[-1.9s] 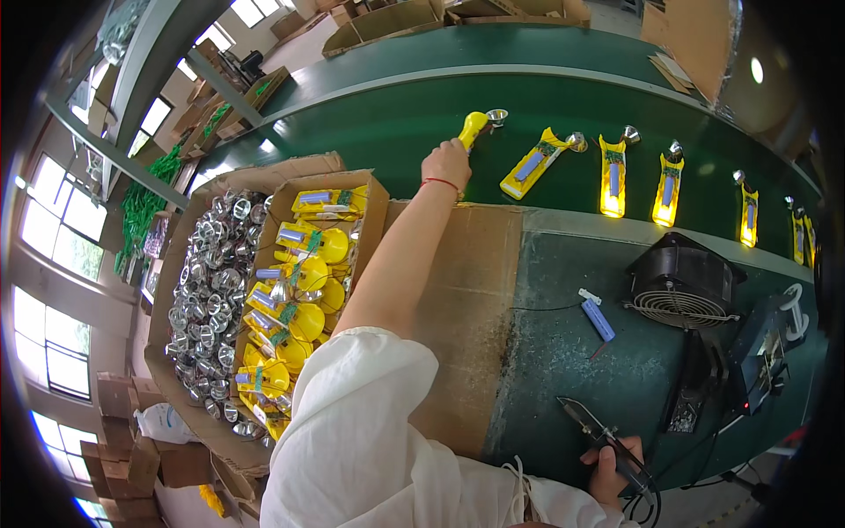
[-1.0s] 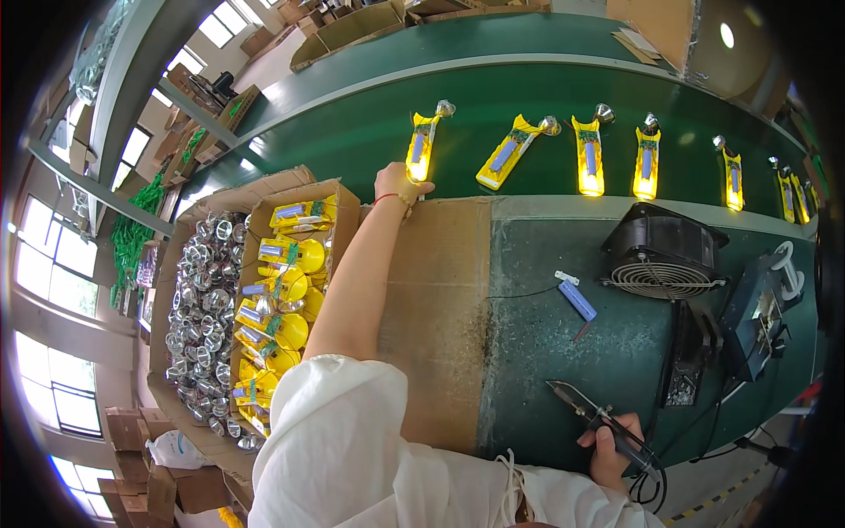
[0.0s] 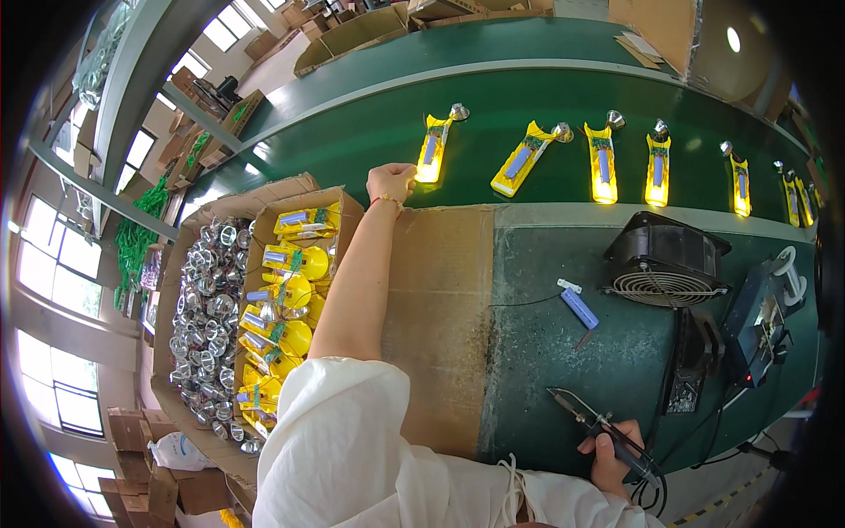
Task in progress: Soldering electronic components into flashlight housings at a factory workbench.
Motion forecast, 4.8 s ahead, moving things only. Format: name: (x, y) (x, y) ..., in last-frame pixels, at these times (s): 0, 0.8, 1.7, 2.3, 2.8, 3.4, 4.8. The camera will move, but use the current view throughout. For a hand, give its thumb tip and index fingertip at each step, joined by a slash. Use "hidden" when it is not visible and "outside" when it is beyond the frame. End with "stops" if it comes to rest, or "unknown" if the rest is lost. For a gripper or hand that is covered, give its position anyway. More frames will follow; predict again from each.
soldering iron with solder feeder: (618, 441) (617, 439) (620, 427) (620, 424) (626, 432) (635, 441) (582, 466)
yellow flashlight housing: hidden hidden hidden (294, 205) (472, 323) (478, 402) (496, 400)
yellow flashlight housing: hidden hidden hidden (294, 238) (442, 365) (448, 448) (448, 448)
left hand: (413, 167)/(413, 168) (426, 168)/(424, 170) (325, 241)/(331, 231) (297, 222)/(301, 214) (445, 337)/(461, 331) (476, 454)/(491, 446) (491, 402)/(489, 399)
right hand: (601, 433)/(608, 427) (599, 432)/(607, 428) (612, 420)/(615, 417) (611, 417)/(615, 414) (616, 418)/(616, 418) (633, 429)/(630, 426) (557, 447)/(563, 445)

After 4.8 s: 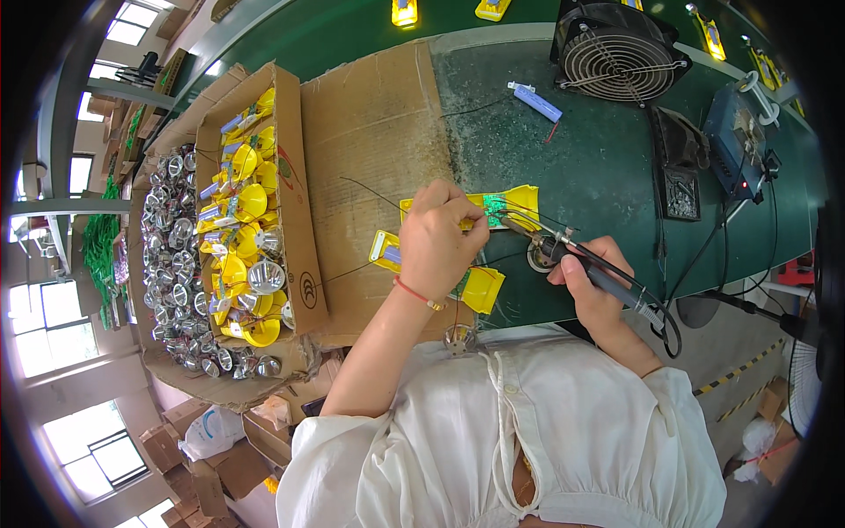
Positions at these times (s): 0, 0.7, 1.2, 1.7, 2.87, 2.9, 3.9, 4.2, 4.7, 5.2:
soldering iron with solder feeder: (602, 275) (609, 272) (610, 277) (607, 273) (623, 273) (624, 273) (648, 261) (644, 250) (650, 248) (653, 251)
small white plastic piece: (522, 87) (522, 87) (522, 87) (522, 87) (522, 87) (522, 87) (523, 94) (498, 86) hidden hidden
left hand: (479, 218)/(475, 215) (477, 216)/(472, 214) (435, 206)/(437, 191) (480, 222)/(483, 212) (476, 227)/(478, 220) (476, 226)/(478, 219) (507, 99)/(514, 83) (485, 84)/(482, 79) (382, 209)/(375, 205) (395, 200)/(392, 199)
right hand: (568, 254)/(574, 253) (586, 263)/(589, 256) (589, 263)/(595, 257) (580, 262)/(587, 254) (599, 258)/(603, 253) (605, 257)/(607, 252) (636, 243)/(638, 243) (637, 239)/(639, 239) (638, 229)/(636, 228) (640, 233)/(638, 231)

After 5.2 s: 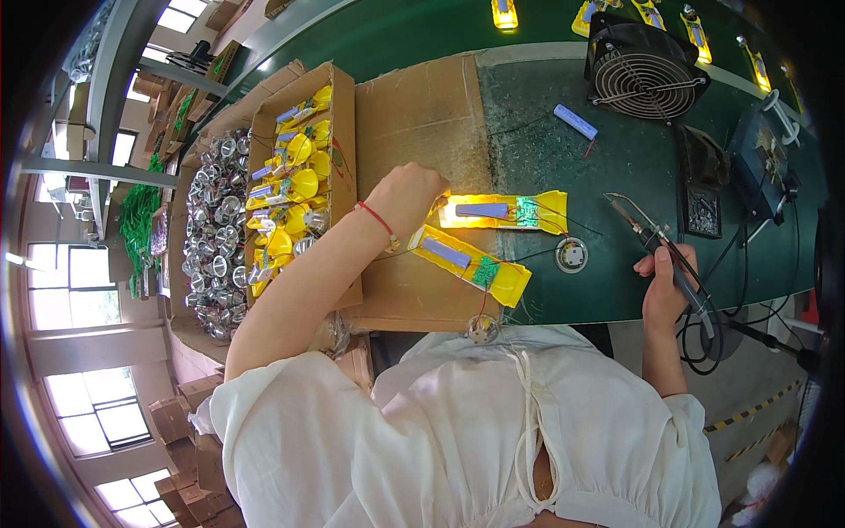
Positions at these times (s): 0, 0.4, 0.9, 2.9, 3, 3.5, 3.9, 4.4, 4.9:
soldering iron with solder feeder: (673, 264) (673, 263) (667, 265) (635, 287) (635, 287) (634, 287) (630, 287) (621, 284) (621, 284)
yellow flashlight housing: (503, 211) (503, 212) (496, 168) (420, 50) stops
yellow flashlight housing: (470, 264) (470, 264) (470, 264) (508, 230) stops
left hand: (437, 198)/(435, 196) (441, 203)/(441, 193) (446, 184)/(465, 161) (513, 257)/(516, 250) (514, 258)/(518, 251) (512, 259)/(521, 249) (517, 253)/(522, 246) (513, 243)/(509, 237) (513, 242)/(508, 238)
right hand: (662, 246)/(660, 244) (663, 247)/(662, 245) (660, 250)/(661, 251) (618, 272)/(622, 266) (618, 271)/(622, 267) (617, 271)/(621, 267) (608, 276)/(614, 270) (600, 269)/(605, 268) (600, 268)/(606, 265)

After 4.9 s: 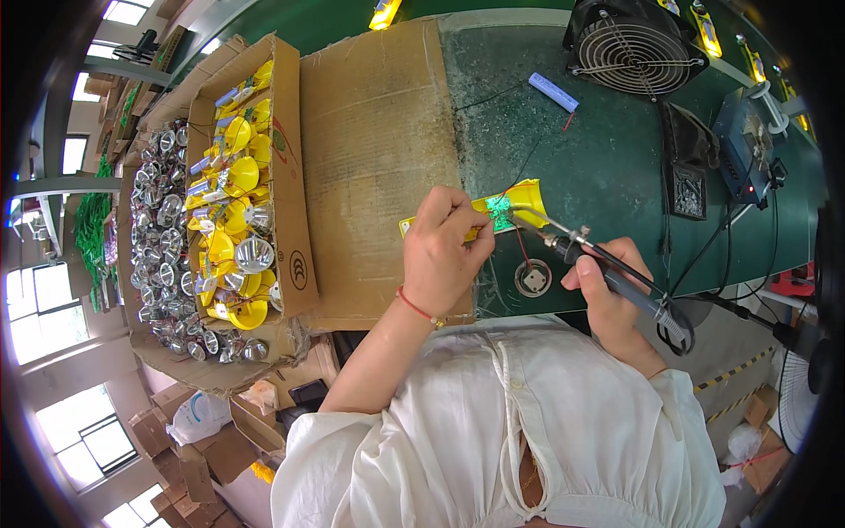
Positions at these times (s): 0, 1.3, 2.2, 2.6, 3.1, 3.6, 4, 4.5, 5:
soldering iron with solder feeder: (607, 272) (708, 269) (619, 281) (617, 284) (635, 280) (650, 261) (646, 237) (641, 226) (631, 224)
yellow flashlight housing: (481, 214) (477, 218) (479, 216) (482, 217) (481, 216) (484, 214) (399, 38) (383, 9) (383, 9)
left hand: (483, 226)/(478, 223) (402, 258)/(402, 241) (493, 235)/(490, 231) (495, 236)/(492, 232) (493, 234)/(490, 232) (481, 228)/(481, 203) (403, 75)/(381, 64) (322, 24)/(312, 21) (248, 174)/(249, 144)
right hand: (584, 255)/(590, 251) (698, 247)/(701, 244) (588, 267)/(598, 262) (583, 271)/(595, 266) (606, 266)/(614, 257) (626, 242)/(631, 236) (628, 218)/(631, 218) (625, 211)/(627, 212) (612, 210)/(614, 213)

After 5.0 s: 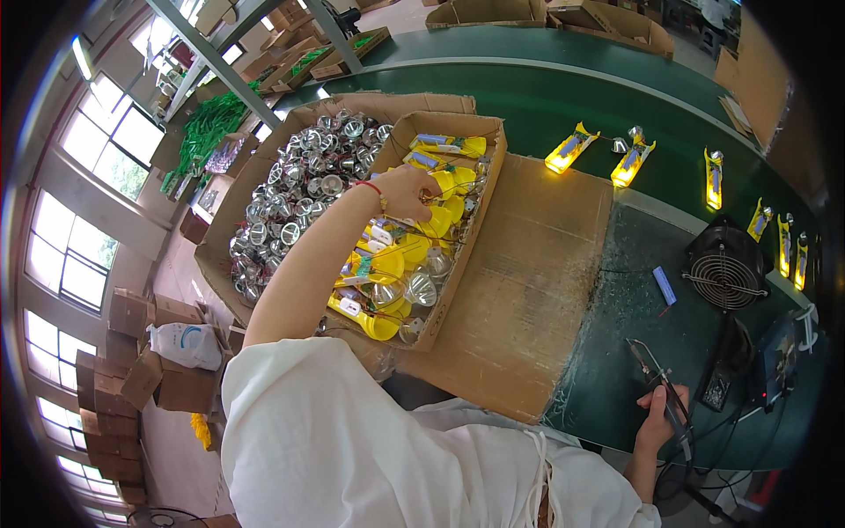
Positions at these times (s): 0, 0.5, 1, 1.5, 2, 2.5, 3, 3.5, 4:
soldering iron with solder feeder: (669, 400) (664, 417) (664, 415) (662, 421) (667, 419) (676, 423) stops
yellow flashlight housing: (442, 176) (425, 186) (425, 184) (431, 176) (435, 169) (561, 240) (589, 321) stops
yellow flashlight housing: hidden (416, 219) (421, 213) (419, 209) (420, 200) (543, 267) (575, 385) stops
left hand: (427, 216)/(436, 192) (430, 211)/(438, 201) (436, 207)/(443, 197) (434, 197)/(440, 191) (438, 185)/(445, 179) (581, 279)/(599, 275) (598, 384)/(614, 377) (550, 306)/(562, 299) (562, 316)/(572, 303)
right hand: (661, 385)/(662, 388) (652, 394)/(655, 397) (654, 396)/(658, 399) (650, 401)/(654, 403) (659, 403)/(660, 404) (672, 405)/(672, 406) unknown

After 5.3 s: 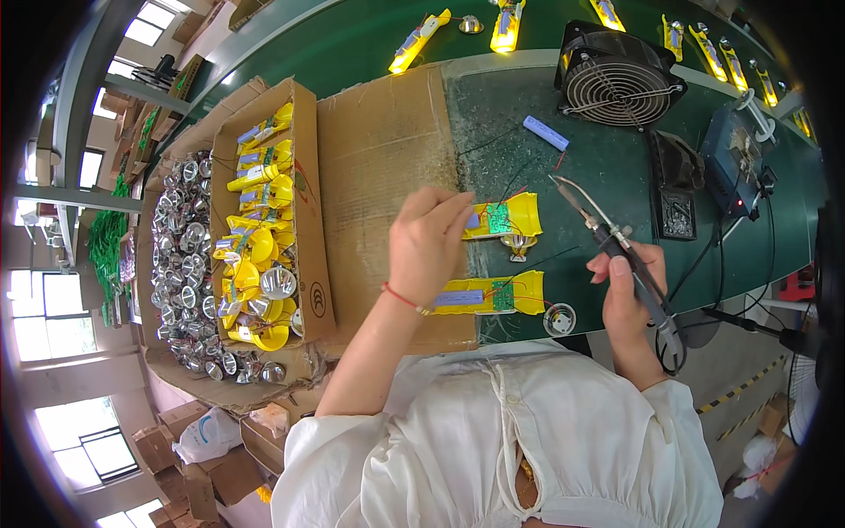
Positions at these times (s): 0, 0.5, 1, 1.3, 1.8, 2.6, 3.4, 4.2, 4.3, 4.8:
soldering iron with solder feeder: (635, 272) (601, 278) (597, 277) (615, 279) (621, 288) stops
left hand: (468, 212)/(469, 196) (485, 229)/(482, 224) (485, 227)/(482, 224) (485, 226)/(482, 223) (468, 220)/(463, 206) (453, 217)/(456, 208) (492, 222)/(489, 218) stops
right hand: (614, 258)/(621, 243) (573, 265)/(581, 258) (567, 262)/(575, 258) (590, 262)/(597, 255) (599, 271)/(604, 267) stops

